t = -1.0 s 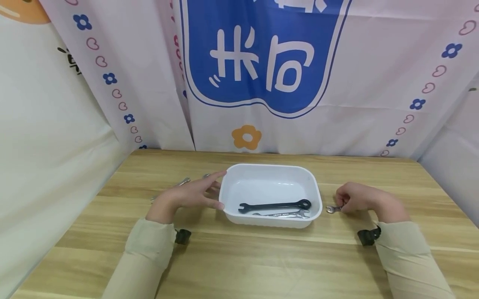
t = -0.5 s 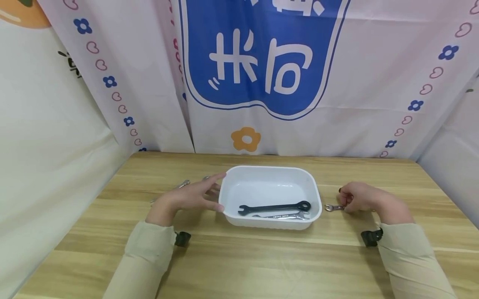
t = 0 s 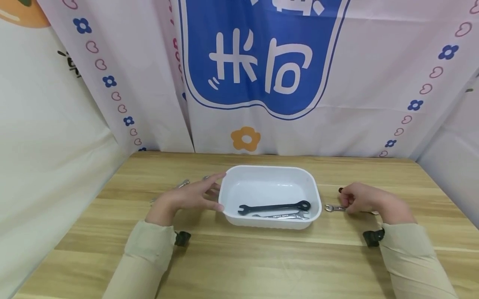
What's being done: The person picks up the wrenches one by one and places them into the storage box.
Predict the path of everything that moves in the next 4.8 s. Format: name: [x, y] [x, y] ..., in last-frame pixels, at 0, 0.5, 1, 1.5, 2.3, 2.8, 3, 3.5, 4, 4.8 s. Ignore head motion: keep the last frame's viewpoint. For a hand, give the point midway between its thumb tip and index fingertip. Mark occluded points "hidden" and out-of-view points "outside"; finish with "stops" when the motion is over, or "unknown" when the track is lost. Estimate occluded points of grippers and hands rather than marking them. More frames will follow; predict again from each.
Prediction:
small silver wrench: [352, 210] [352, 210] [352, 211] [351, 210] [350, 198] [347, 186] [342, 182] [326, 179] [305, 178] [283, 184]
right hand: [342, 210] [352, 211] [354, 211] [350, 212] [346, 201] [343, 189] [338, 186] [321, 182] [302, 182] [281, 187]

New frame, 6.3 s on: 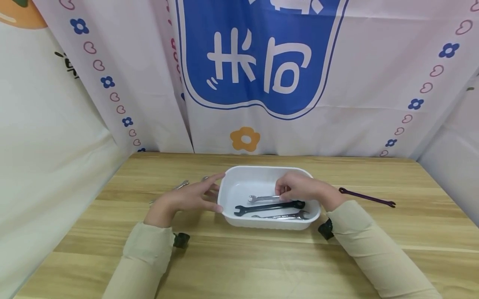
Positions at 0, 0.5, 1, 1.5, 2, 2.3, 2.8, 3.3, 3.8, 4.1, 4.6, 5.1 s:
right hand: [273, 198] [273, 199] [273, 202] [272, 202] [271, 201] [270, 198] [280, 186] [310, 170] [336, 173] [343, 182] [348, 189] [348, 194]

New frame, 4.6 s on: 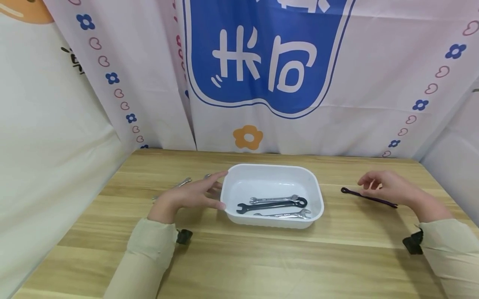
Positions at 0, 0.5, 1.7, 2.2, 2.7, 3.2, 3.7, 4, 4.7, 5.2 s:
dark purple wrench: [369, 198] [369, 197] [369, 200] [369, 200] [367, 200] [363, 195] [354, 185] [343, 181] [311, 183] [290, 193]
right hand: [351, 189] [351, 194] [351, 202] [349, 202] [348, 201] [345, 194] [334, 185] [323, 180] [294, 183] [272, 194]

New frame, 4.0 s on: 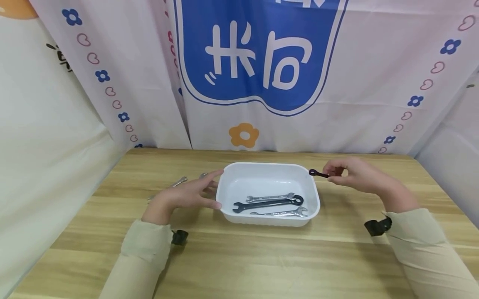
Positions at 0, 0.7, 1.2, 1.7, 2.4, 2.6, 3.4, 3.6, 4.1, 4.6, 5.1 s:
dark purple wrench: [339, 179] [308, 182] [287, 192] [277, 202] [278, 206] stops
right hand: [319, 178] [290, 181] [268, 193] [260, 203] [263, 207] [264, 208] [265, 209] [265, 208] [267, 201] [284, 173] [298, 174]

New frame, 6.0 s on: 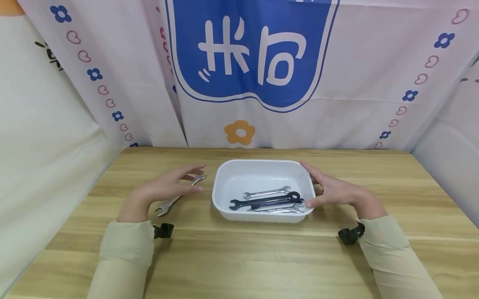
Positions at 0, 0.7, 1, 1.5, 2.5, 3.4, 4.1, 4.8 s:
large silver open-end wrench: [180, 194] [180, 194] [182, 193] [184, 201] [180, 209] [174, 208] [166, 190] [193, 173]
left hand: [198, 177] [186, 186] [186, 191] [178, 202] [170, 209] [167, 213] [160, 195] [186, 178]

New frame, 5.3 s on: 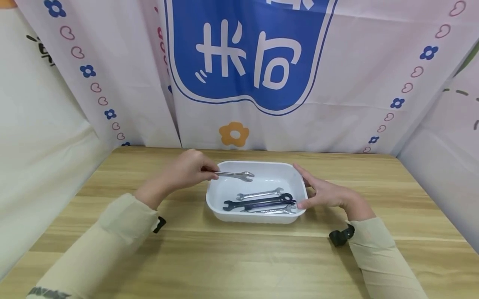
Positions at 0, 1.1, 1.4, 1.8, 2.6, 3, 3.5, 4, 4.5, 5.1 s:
large silver open-end wrench: [222, 174] [251, 182] [250, 184] [249, 186] [248, 189] stops
left hand: [212, 177] [242, 187] [242, 188] [241, 190] [240, 193] [239, 193] [241, 189] [226, 177] [192, 163] [168, 176]

